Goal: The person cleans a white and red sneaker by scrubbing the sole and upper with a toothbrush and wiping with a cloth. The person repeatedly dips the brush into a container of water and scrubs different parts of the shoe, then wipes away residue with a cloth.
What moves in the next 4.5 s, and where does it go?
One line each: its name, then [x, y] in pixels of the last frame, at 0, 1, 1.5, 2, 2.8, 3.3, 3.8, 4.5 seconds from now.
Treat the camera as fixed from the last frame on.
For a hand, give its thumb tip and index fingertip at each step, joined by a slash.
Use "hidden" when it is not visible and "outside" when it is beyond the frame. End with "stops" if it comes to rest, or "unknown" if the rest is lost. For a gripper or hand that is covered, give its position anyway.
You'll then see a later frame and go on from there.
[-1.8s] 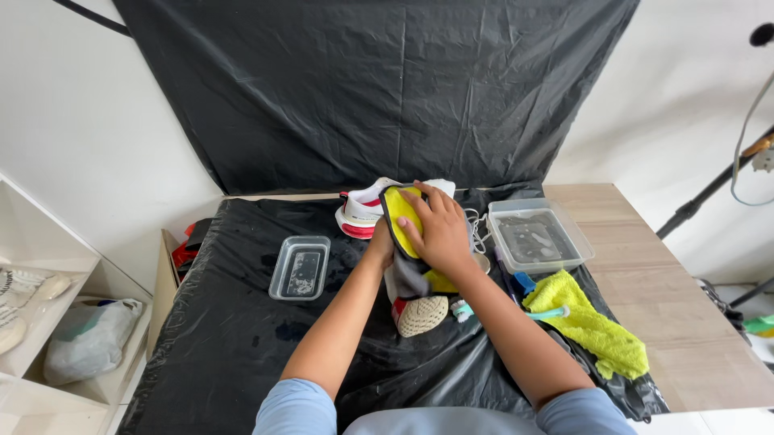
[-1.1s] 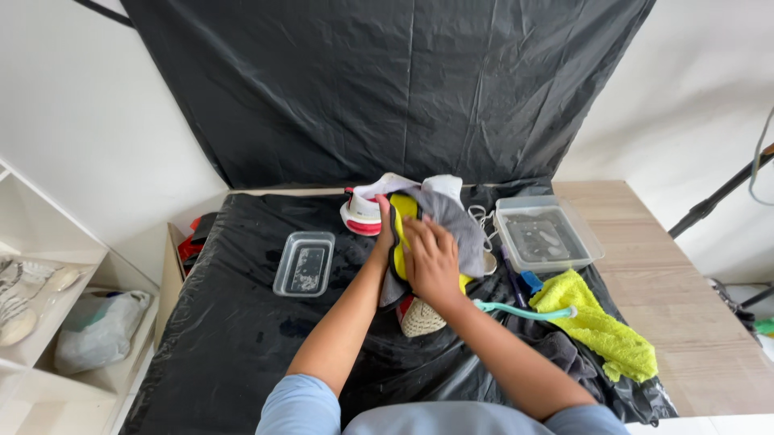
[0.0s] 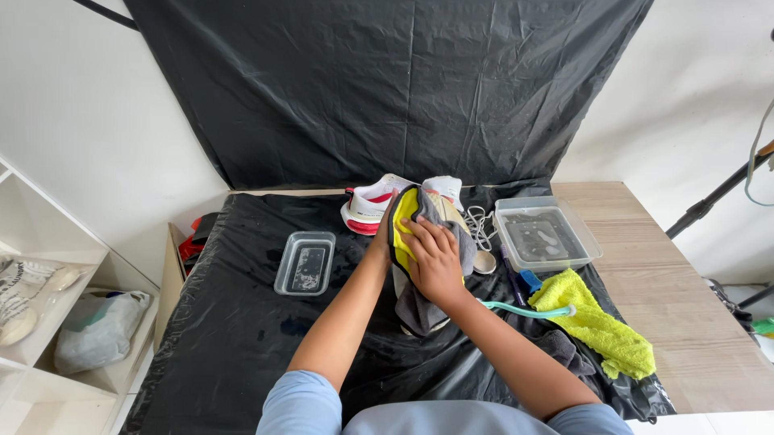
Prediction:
grey and yellow cloth: [424, 254] [431, 255] [447, 265] [425, 325] [417, 311] [435, 254] [429, 257] [423, 254]
left hand: [402, 192]/[438, 204] [421, 202]/[435, 199] [429, 200]/[443, 196] [406, 191]/[425, 188] [398, 194]/[423, 191] [409, 193]/[421, 203] [410, 198]/[419, 185] [412, 198]/[423, 184]
right hand: [410, 255]/[401, 243] [409, 230]/[423, 208] [438, 275]/[449, 259] [432, 330]/[427, 307] [416, 321]/[404, 304] [420, 202]/[428, 200] [433, 263]/[443, 246] [406, 269]/[431, 230]

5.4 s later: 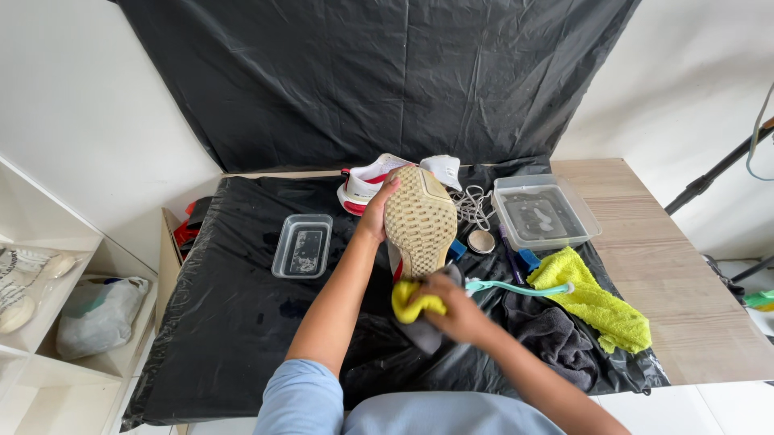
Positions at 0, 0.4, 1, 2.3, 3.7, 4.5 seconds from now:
white and red sneaker: [421, 236] [421, 232] [423, 238] [420, 245] [417, 235] [410, 253]
grey and yellow cloth: [422, 308] [418, 246] [419, 330] [438, 241] [422, 301] [446, 338]
left hand: [402, 180]/[410, 166] [409, 185]/[418, 169] [405, 189]/[418, 176] [416, 184]/[431, 173] [402, 193]/[406, 175] [434, 228]/[413, 196]
right hand: [427, 319]/[410, 305] [405, 271]/[410, 250] [418, 338]/[407, 327] [431, 234]/[442, 209] [442, 320]/[427, 310] [442, 320]/[437, 304]

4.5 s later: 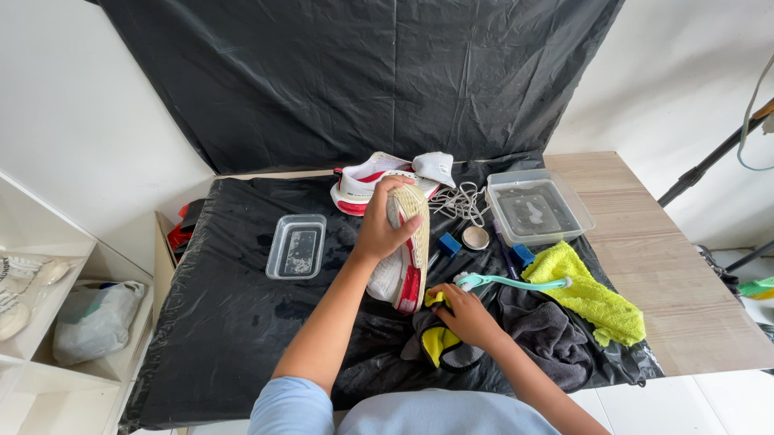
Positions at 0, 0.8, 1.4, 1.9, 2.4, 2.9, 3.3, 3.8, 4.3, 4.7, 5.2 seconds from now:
grey and yellow cloth: [440, 335] [452, 319] stops
teal long-handled brush: [512, 283] [511, 280] [558, 234] [553, 228] [545, 226] [545, 230] [548, 227] [548, 228] [559, 244] [537, 218] [502, 234]
left hand: [425, 225]/[405, 193] [402, 186]/[406, 190] [403, 179]/[402, 190] [394, 178]/[402, 186] [389, 182]/[403, 189] [389, 181]/[402, 187] [392, 181]/[403, 187] [395, 181]/[405, 187] [392, 180]/[403, 185] [404, 181]/[414, 186] [400, 183]/[415, 190]
right hand: [436, 316]/[431, 301] [501, 291]/[505, 286] [551, 235]/[552, 229] [535, 225]/[534, 223] [540, 235]/[539, 228] [542, 240]/[542, 232] [548, 238]/[546, 229] [542, 234]/[541, 231] [549, 238]/[549, 233] [528, 227]/[523, 218] [479, 232]/[457, 210]

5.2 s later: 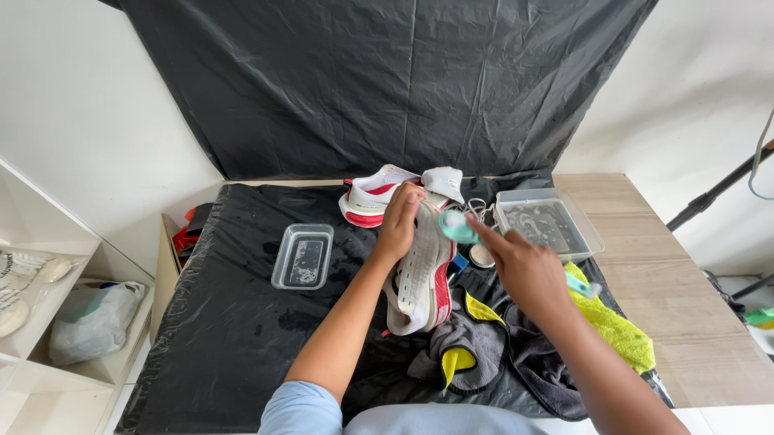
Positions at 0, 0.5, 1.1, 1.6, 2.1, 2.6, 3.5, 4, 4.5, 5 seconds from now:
white and red sneaker: [422, 266] [421, 266] [423, 265] [421, 264] [416, 264] [409, 276] stops
teal long-handled brush: [518, 256] [515, 255] [506, 257] [494, 267] [507, 268] [492, 226] [505, 204] [507, 212] [490, 225] [508, 212]
left hand: [413, 199]/[427, 206] [411, 200]/[429, 207] [418, 198]/[433, 206] [412, 194]/[423, 200] [416, 191]/[411, 194] [414, 200]/[411, 205] stops
right hand: [492, 251]/[470, 228] [492, 255]/[471, 231] [492, 255]/[471, 230] [484, 266]/[467, 242] [481, 272]/[479, 265] [441, 250]/[465, 242] [452, 233]/[476, 225] [448, 234]/[474, 228] [440, 257]/[465, 247] [451, 232]/[475, 225]

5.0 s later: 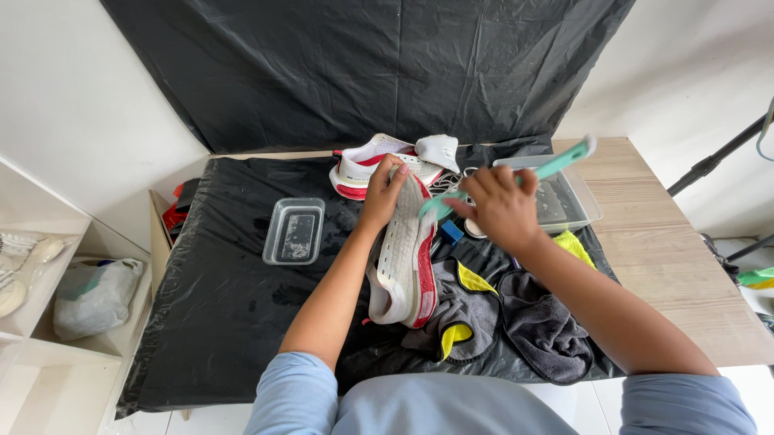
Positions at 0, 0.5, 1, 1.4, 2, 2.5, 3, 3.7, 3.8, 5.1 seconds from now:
white and red sneaker: [405, 248] [402, 246] [402, 249] [402, 248] [408, 245] [405, 225] stops
teal long-handled brush: [507, 181] [475, 232] [485, 212] [492, 205] [498, 196] [487, 212] [487, 247] [497, 223] [492, 231] [494, 219]
left hand: [407, 170]/[407, 176] [401, 166]/[402, 177] [401, 171]/[402, 180] [399, 167]/[400, 177] [415, 166]/[415, 175] [400, 151]/[403, 160] [409, 153]/[410, 160] [414, 153]/[416, 158] stops
right hand: [446, 204]/[472, 195] [426, 260]/[449, 250] [437, 242]/[459, 230] [446, 227]/[465, 219] [459, 206]/[476, 201] [443, 234]/[464, 225] [443, 267]/[463, 261] [450, 241]/[468, 236] [448, 239]/[469, 236] [449, 229]/[471, 228]

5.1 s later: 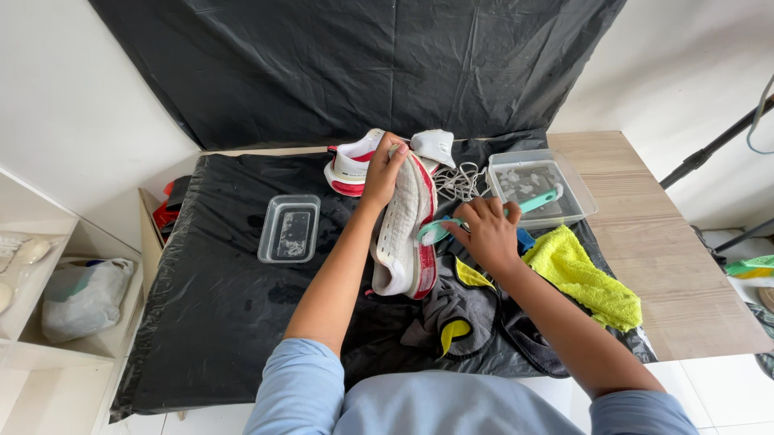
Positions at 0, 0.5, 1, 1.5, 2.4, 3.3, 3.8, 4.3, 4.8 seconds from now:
grey and yellow cloth: [457, 308] [457, 308] [457, 308] [457, 308] [457, 308] [457, 308] [457, 308] [449, 313] [482, 249]
teal long-handled brush: [490, 216] [481, 223] [470, 254] [461, 260] [473, 243] [507, 208] [500, 242] [489, 254] [489, 254]
left hand: [408, 147]/[409, 152] [402, 144]/[404, 150] [399, 135]/[399, 144] [390, 131]/[390, 141] [402, 143]/[402, 151] [411, 153]/[410, 157] [384, 151]/[386, 159] stops
right hand: [444, 227]/[466, 226] [440, 239]/[460, 235] [428, 280]/[446, 269] [423, 289]/[440, 278] [436, 265]/[453, 257] [454, 218]/[475, 211] [472, 234]/[485, 245] [437, 323]/[432, 289] [521, 221]/[516, 207]

